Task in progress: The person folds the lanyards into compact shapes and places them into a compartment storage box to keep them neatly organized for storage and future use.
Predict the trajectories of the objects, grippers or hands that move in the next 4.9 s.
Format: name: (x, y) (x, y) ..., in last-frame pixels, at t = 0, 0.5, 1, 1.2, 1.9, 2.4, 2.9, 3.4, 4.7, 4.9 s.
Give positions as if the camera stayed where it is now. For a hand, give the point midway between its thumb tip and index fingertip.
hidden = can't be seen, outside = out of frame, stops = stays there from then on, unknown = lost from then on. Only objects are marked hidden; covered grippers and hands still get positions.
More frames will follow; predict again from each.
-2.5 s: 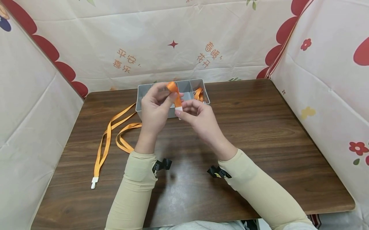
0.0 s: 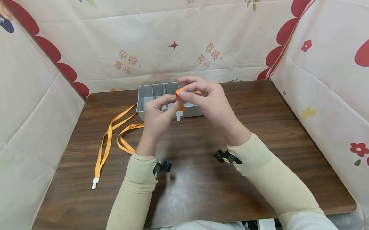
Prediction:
left hand: (188, 100) (182, 95) (184, 95) (185, 95) (184, 93) (184, 95) (185, 93) (187, 94) (182, 89) (181, 88)
right hand: (185, 94) (180, 108) (184, 109) (185, 109) (185, 109) (189, 109) (184, 106) (187, 107) (182, 103) (182, 105)

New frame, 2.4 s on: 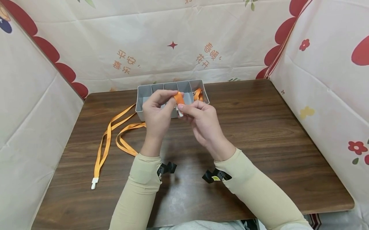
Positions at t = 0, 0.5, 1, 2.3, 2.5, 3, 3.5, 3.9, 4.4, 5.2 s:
orange lanyard with white clip: (180, 100) (180, 100) (181, 101) (177, 97) (176, 97) (179, 98) (181, 95) (185, 88) (184, 85) (184, 92)
left hand: (182, 94) (183, 93) (185, 94) (181, 89) (179, 88) (183, 89) (176, 85) (158, 86) (151, 94) (153, 97)
right hand: (187, 108) (182, 106) (186, 107) (181, 102) (180, 104) (184, 104) (188, 100) (192, 94) (192, 91) (193, 95)

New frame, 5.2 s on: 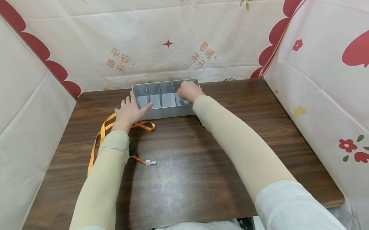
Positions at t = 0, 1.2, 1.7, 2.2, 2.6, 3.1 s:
orange lanyard with white clip: (179, 91) hidden hidden hidden (180, 100) (180, 100)
right hand: (189, 94) (183, 93) (185, 94) (185, 96) (184, 87) (179, 81)

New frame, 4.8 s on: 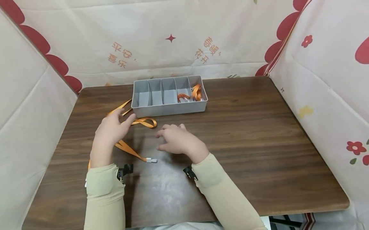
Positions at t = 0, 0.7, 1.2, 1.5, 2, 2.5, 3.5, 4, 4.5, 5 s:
orange lanyard with white clip: (120, 144) (117, 133) (124, 133) (141, 135) (154, 138) (151, 137) (143, 143) (157, 126) (170, 120) (174, 121)
left hand: (136, 110) (125, 130) (132, 131) (148, 131) (158, 136) (151, 134) (150, 133) (168, 115) (183, 102) (185, 105)
right hand: (162, 143) (156, 160) (161, 163) (168, 164) (164, 152) (162, 139) (151, 150) (162, 122) (179, 111) (181, 115)

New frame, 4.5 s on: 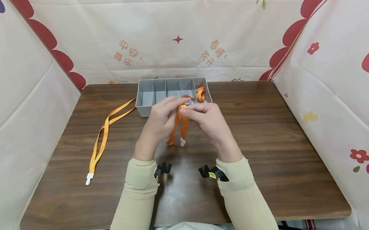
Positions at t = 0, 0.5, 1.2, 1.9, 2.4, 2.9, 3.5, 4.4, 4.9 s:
orange lanyard with white clip: (180, 120) (183, 122) (182, 114) (182, 113) (189, 110) (193, 108) (191, 106) (181, 116) (195, 114)
left hand: (191, 103) (193, 106) (185, 102) (179, 103) (198, 119) (197, 125) (189, 119) (187, 110) (189, 129)
right hand: (186, 112) (188, 116) (190, 116) (191, 108) (195, 102) (199, 98) (205, 96) (191, 111) (200, 103)

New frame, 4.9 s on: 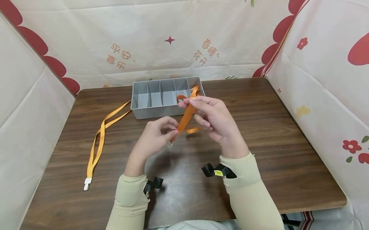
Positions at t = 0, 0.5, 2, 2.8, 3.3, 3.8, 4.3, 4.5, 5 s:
orange lanyard with white clip: (189, 114) (189, 114) (177, 116) (179, 115) (184, 120) (184, 118) (184, 119) (185, 112) (186, 103)
left hand: (184, 129) (187, 137) (186, 101) (186, 99) (188, 102) (192, 104) (191, 109) (193, 112) (194, 115)
right hand: (192, 102) (197, 99) (182, 115) (182, 113) (184, 109) (186, 108) (187, 102) (186, 98) (189, 82)

